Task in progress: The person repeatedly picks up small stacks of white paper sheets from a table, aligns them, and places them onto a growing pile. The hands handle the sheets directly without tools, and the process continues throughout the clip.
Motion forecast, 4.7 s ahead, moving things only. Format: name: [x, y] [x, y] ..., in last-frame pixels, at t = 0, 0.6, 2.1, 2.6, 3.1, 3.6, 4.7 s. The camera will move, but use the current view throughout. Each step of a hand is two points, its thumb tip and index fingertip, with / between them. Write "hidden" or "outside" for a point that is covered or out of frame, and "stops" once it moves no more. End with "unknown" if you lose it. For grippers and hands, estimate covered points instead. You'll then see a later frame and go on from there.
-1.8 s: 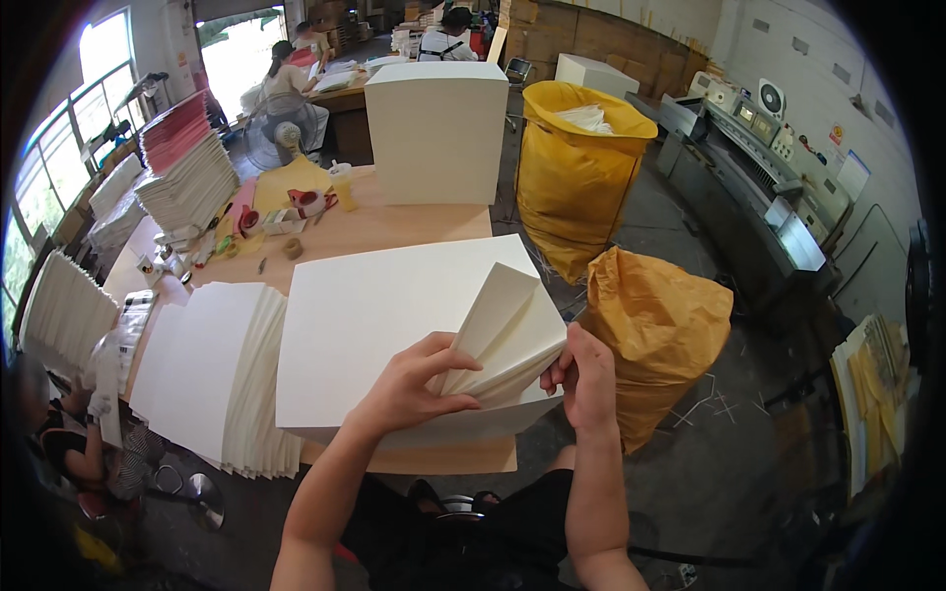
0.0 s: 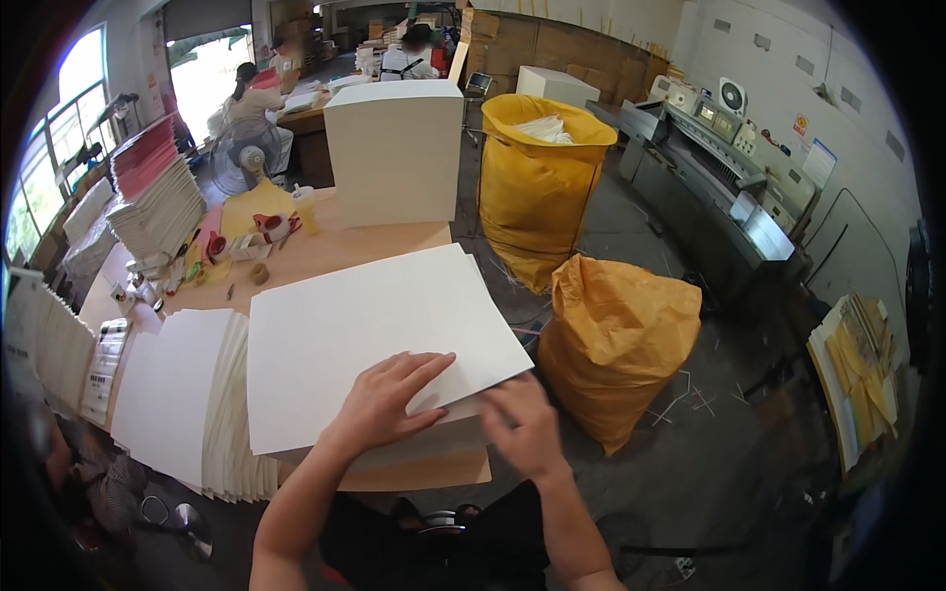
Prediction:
left hand: [437, 410]/[450, 356] [436, 401]/[448, 381] [445, 414]/[451, 381] [440, 406]/[450, 375] [443, 414]/[457, 375] [445, 404]/[447, 353] [451, 418]/[455, 379]
right hand: [483, 411]/[486, 396] [499, 347]/[506, 374] [509, 336]/[514, 368] [513, 336]/[517, 367] [465, 419]/[471, 396] [499, 407]/[504, 398] [506, 345]/[510, 372]

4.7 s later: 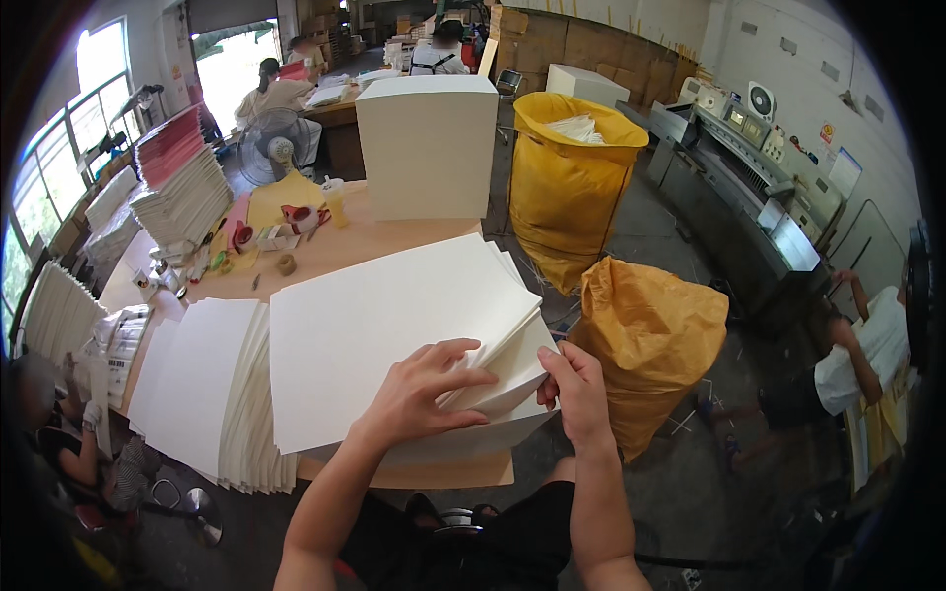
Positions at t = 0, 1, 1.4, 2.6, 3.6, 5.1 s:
bundle of white paper sheets: [393, 334] [392, 335] [390, 335] [400, 340] [419, 369] [192, 384]
left hand: [483, 420]/[489, 380] [481, 412]/[491, 381] [481, 413]/[489, 386] [488, 422]/[515, 383] [316, 473]/[309, 467] [188, 459]/[191, 449]
right hand: [543, 348]/[545, 375] [549, 348]/[548, 379] [549, 344]/[554, 375] [486, 440]/[485, 404] [481, 432]/[483, 405] [528, 412]/[543, 379]

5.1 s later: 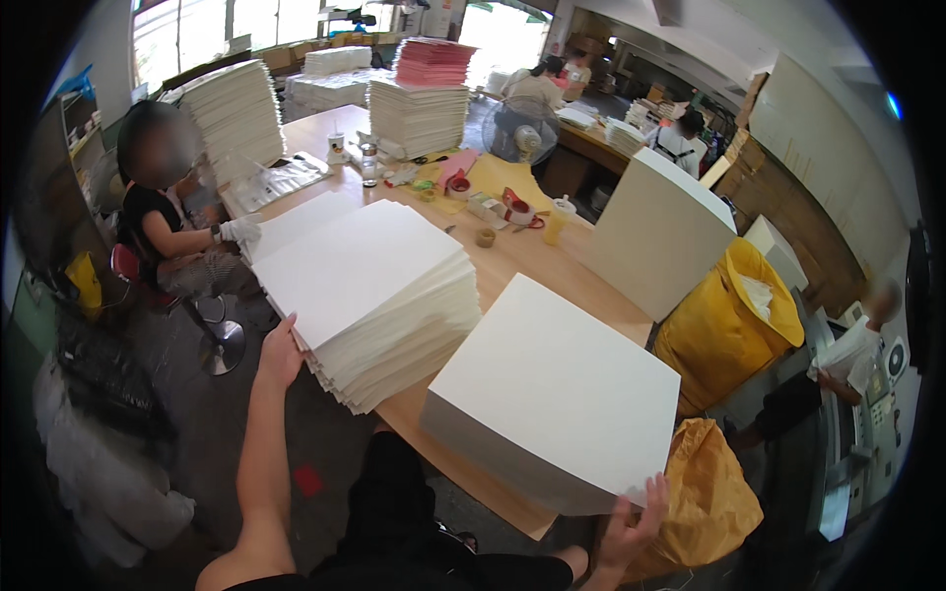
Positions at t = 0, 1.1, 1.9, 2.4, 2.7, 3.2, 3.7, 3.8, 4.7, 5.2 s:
bundle of white paper sheets: [355, 269] [382, 273] stops
left hand: [290, 317]/[299, 312] [590, 481]/[612, 452] [588, 468]/[616, 444] [587, 478]/[609, 453] [597, 469]/[620, 446] [594, 472]/[621, 449] [587, 474]/[616, 454] [586, 474]/[618, 453] [593, 472]/[630, 447] [598, 457]/[618, 454]
right hand: [619, 497]/[644, 481] [677, 462]/[668, 482] [669, 451]/[657, 473] [683, 453]/[665, 480] [670, 452]/[656, 476] [673, 454]/[659, 479] [678, 470]/[663, 489] [631, 484]/[640, 485] [641, 503]/[642, 517] [667, 461]/[654, 483]

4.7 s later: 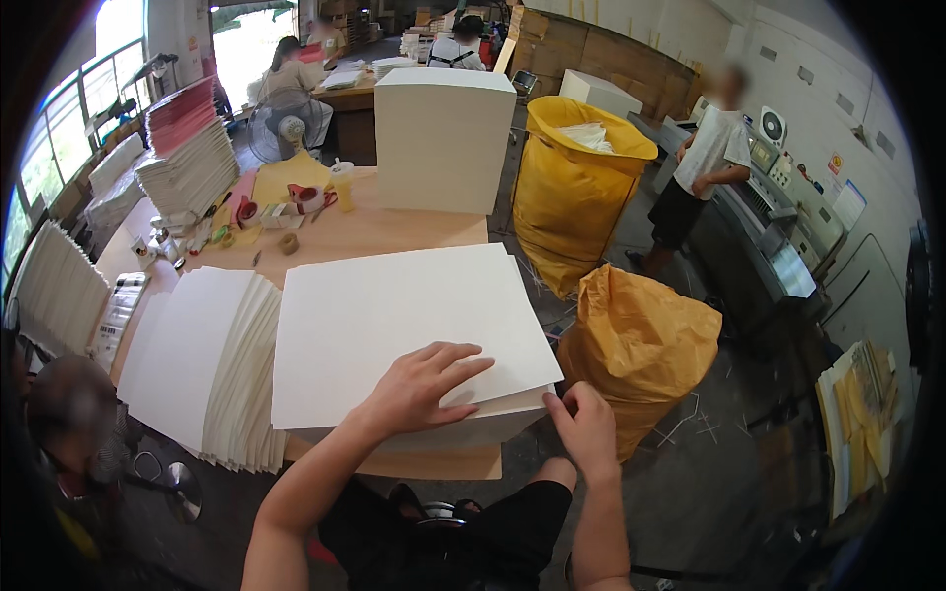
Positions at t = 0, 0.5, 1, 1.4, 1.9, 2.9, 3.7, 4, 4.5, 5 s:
left hand: [472, 402]/[488, 359] [464, 386]/[481, 373] [468, 408]/[480, 376] [468, 402]/[478, 378] [469, 400]/[481, 369] [468, 406]/[484, 373] [475, 396]/[497, 349] [470, 383]/[500, 370] [480, 414]/[491, 376] [469, 386]/[492, 373]
right hand: [555, 397]/[568, 408] [541, 349]/[545, 375] [544, 344]/[547, 372] [546, 341]/[545, 369] [544, 341]/[545, 372] [538, 386]/[546, 394] [552, 396]/[568, 407] [529, 360]/[545, 384] [544, 347]/[544, 375] [541, 350]/[542, 381]

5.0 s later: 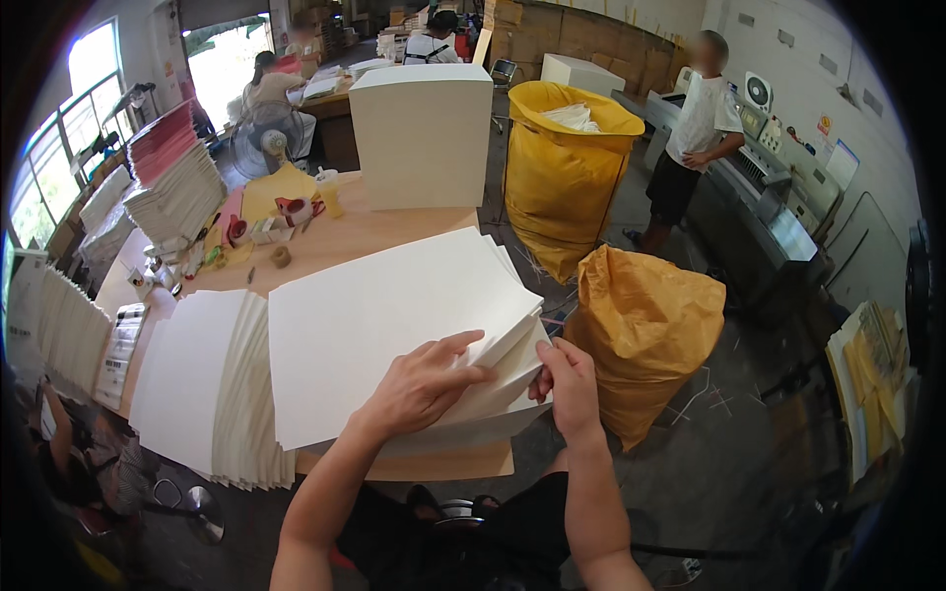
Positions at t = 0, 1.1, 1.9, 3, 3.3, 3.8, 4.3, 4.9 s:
bundle of white paper sheets: [392, 329] [392, 330] [394, 334] [422, 366] [407, 364] [178, 395] [187, 372] [181, 373]
left hand: [469, 385]/[491, 370] [478, 407]/[492, 374] [481, 408]/[490, 377] [352, 477]/[340, 461] [373, 452]/[380, 428] [201, 484]/[198, 459] [191, 443]/[195, 431] [178, 444]/[188, 431]
right hand: [539, 342]/[543, 374] [557, 340]/[553, 376] [544, 384]/[556, 388] [488, 416]/[496, 386] [492, 406]/[499, 376] [489, 412]/[505, 370] stops

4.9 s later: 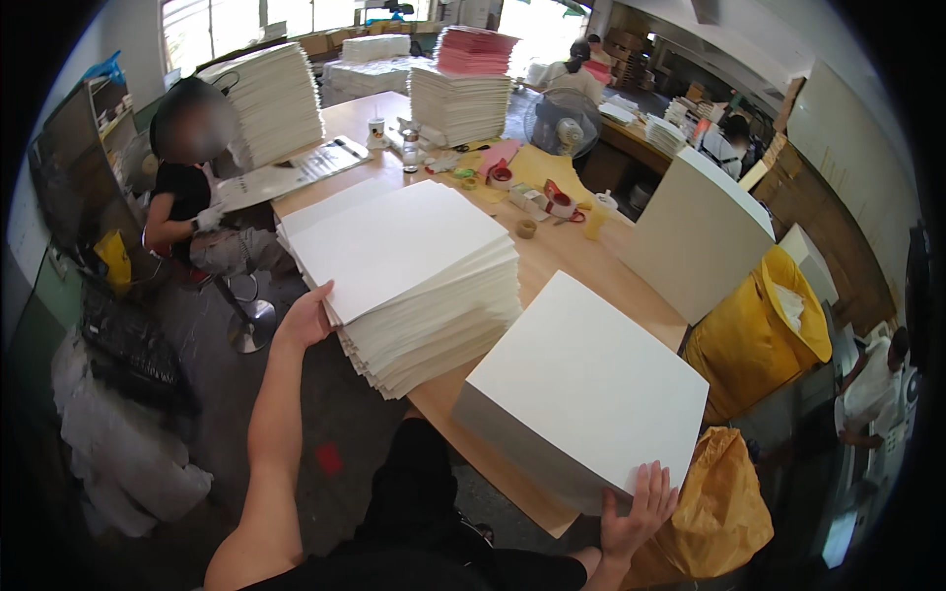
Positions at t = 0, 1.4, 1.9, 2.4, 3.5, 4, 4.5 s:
bundle of white paper sheets: [402, 244] [452, 263] stops
bundle of white paper sheets: [594, 372] [627, 394] stops
left hand: [329, 283]/[346, 281] [610, 482]/[639, 457] [614, 472]/[640, 453] [615, 471]/[638, 453] [602, 483]/[649, 465] [608, 473]/[647, 454] [624, 460]/[663, 434]
right hand: [608, 488]/[643, 469] [698, 468]/[682, 490] [699, 466]/[680, 486] [693, 462]/[676, 487] [598, 496]/[618, 472] [630, 505]/[646, 496] [688, 474]/[671, 498]

